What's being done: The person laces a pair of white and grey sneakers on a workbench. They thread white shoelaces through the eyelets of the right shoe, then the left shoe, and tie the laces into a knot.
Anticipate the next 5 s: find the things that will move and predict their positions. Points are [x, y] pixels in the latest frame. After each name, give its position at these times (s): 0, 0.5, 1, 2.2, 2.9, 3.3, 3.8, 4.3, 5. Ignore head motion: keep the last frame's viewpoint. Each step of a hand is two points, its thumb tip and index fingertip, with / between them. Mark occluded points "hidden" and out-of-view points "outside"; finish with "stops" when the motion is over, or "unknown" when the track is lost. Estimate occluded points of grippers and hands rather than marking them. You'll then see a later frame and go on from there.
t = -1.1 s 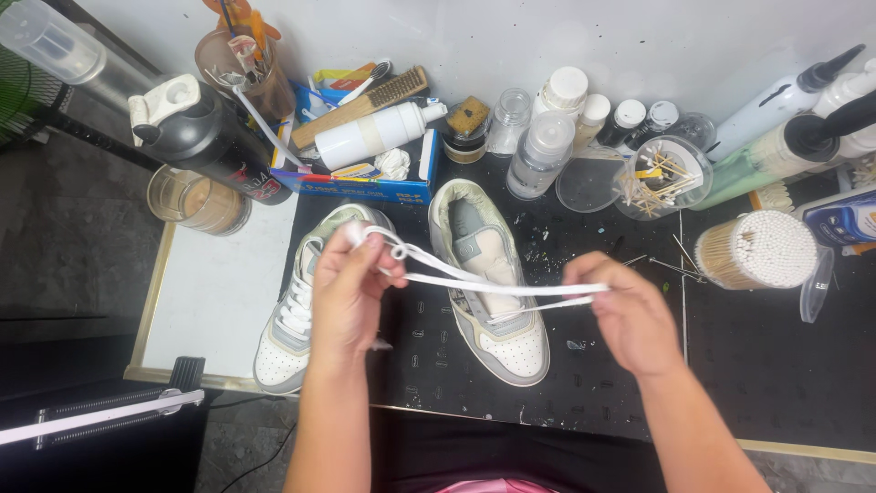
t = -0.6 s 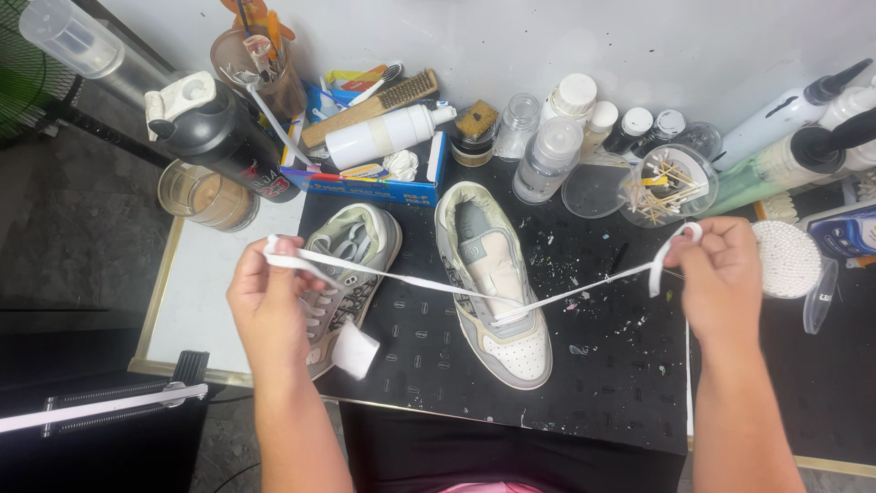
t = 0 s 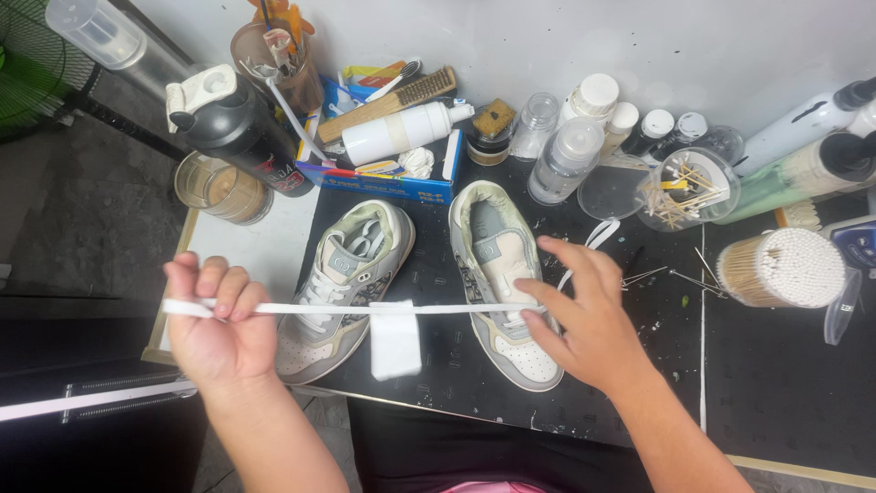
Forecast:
white and grey sneaker, partly laced: [504, 285] [505, 287] [506, 287] [506, 287] [510, 286] [510, 288] [512, 289] [505, 293] [524, 291]
loose white shoelace: [383, 310] [523, 414] [534, 406] [513, 323] [600, 301] [536, 314] [541, 303] [586, 283] [604, 273]
small white tag: [394, 341] [366, 345] [419, 286] hidden [428, 286] [404, 290] stops
left hand: [163, 271]/[184, 268] [455, 312]/[463, 319] [485, 328]/[480, 322] [497, 317]/[495, 297] [529, 369]/[524, 337] [503, 339]/[498, 330] [495, 327]/[487, 312] [519, 244]/[507, 219] [539, 238]/[524, 228]
right hand: [529, 317]/[525, 292] [554, 333]/[538, 320] [555, 320]/[536, 306] [514, 317]/[514, 311] outside/[856, 267] [559, 334]/[561, 304] [589, 279]/[595, 276] [657, 260]/[650, 255] [685, 247]/[680, 246]

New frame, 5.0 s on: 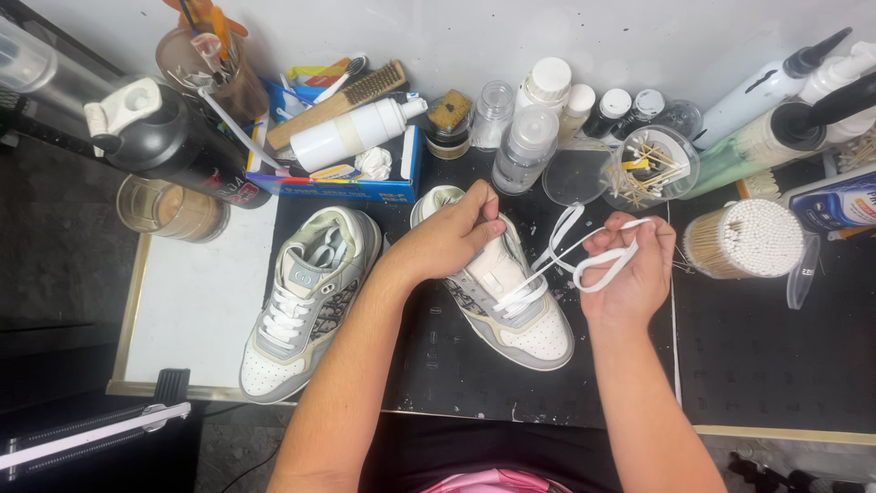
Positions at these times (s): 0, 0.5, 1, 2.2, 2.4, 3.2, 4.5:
loose white shoelace: [571, 256] [571, 252] [542, 256] [550, 261] [549, 262] [515, 275] [537, 310]
small white tag: [365, 293] [365, 293] [365, 293] [381, 284] stops
left hand: [503, 226]/[488, 216] [504, 226]/[485, 220] [530, 260]/[515, 211] [484, 297]/[477, 282] [515, 288]/[516, 267] [485, 272]/[473, 223] [500, 302]/[498, 281]
right hand: [650, 224]/[645, 223] [671, 220]/[663, 218] [544, 248]/[551, 237] [603, 284]/[602, 264] [584, 281]/[587, 263] [528, 288]/[515, 275] [539, 298]/[533, 285]

